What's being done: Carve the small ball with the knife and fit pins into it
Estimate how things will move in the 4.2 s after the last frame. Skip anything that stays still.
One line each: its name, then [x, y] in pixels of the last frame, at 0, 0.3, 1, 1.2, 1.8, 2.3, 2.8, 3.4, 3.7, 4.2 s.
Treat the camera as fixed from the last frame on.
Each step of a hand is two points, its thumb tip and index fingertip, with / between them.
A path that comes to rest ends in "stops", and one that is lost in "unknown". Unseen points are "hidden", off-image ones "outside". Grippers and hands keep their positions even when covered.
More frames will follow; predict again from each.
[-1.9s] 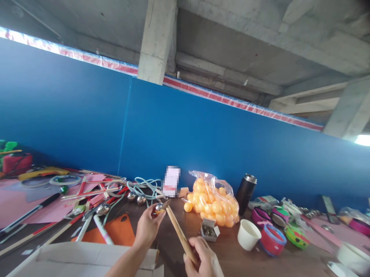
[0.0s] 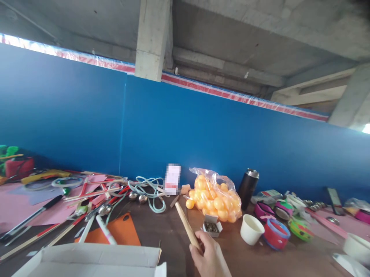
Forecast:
small orange ball studded with silver pins: hidden [190, 235] [158, 214] [158, 214] [157, 213] [157, 212] [157, 212] [157, 211] [158, 212] [163, 216]
small hammer with wooden handle: [187, 225] [187, 219] [182, 232] [181, 234] [181, 231] [182, 232] [183, 230] [187, 228] [185, 232] [192, 225]
right hand: [196, 244]/[194, 243] [196, 245]/[194, 245] [193, 254]/[190, 250] [193, 256]/[190, 253] [194, 257]/[190, 253] [195, 256]/[192, 251] [192, 256]/[192, 252] [194, 252]/[195, 252] [194, 253]/[195, 253] [201, 248]/[198, 244]

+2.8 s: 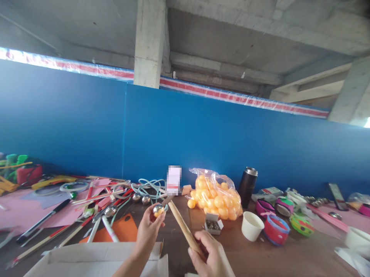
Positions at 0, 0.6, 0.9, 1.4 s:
small hammer with wooden handle: [184, 227] [187, 225] [185, 228] [192, 222]
left hand: [165, 212]/[159, 205] [165, 212]/[160, 203] [165, 212]/[160, 202] [171, 217]/[166, 206]
right hand: [193, 250]/[193, 247] [195, 247]/[196, 247] [194, 248]/[195, 247] [202, 243]/[198, 239]

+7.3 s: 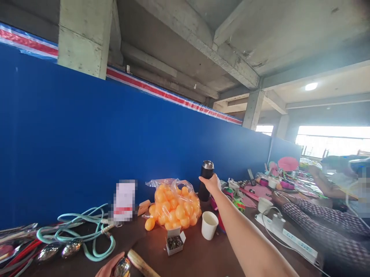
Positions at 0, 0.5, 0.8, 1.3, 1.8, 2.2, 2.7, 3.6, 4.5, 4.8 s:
small orange ball studded with silver pins: hidden hidden hidden [116, 273] [120, 271] [120, 273] [121, 274] [123, 274] [127, 273] [129, 275]
black thermos with silver top: [206, 181] [204, 186] stops
small metal pin: hidden hidden hidden hidden hidden hidden hidden [160, 247] [137, 272] [138, 271]
right hand: [206, 175]/[208, 174] [203, 182]/[206, 181] [205, 178]/[208, 177] [178, 240]/[176, 248] [175, 239]/[172, 244] [173, 241]/[171, 246] [174, 238]/[173, 240] [160, 247]/[161, 245] [145, 267]/[143, 269] [144, 271]/[142, 273]

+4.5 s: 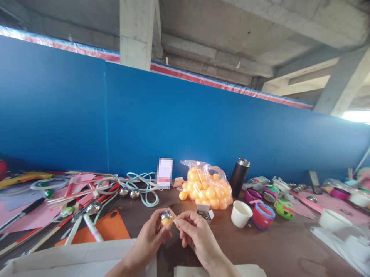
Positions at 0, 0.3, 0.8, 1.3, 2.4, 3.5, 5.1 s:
small orange ball studded with silver pins: [167, 219] [169, 220] [170, 224] [170, 224] [171, 226] [171, 227] [159, 211]
left hand: [171, 223]/[171, 212] [172, 226]/[172, 212] [175, 231]/[174, 216] [176, 233]/[174, 218] [176, 235]/[175, 222] [176, 236]/[175, 225] [162, 213]/[159, 206]
right hand: [180, 219]/[178, 221] [179, 221]/[178, 222] [177, 223]/[175, 225] [177, 223]/[178, 225] [177, 225]/[178, 227] [176, 226]/[177, 228] [190, 237]/[189, 235]

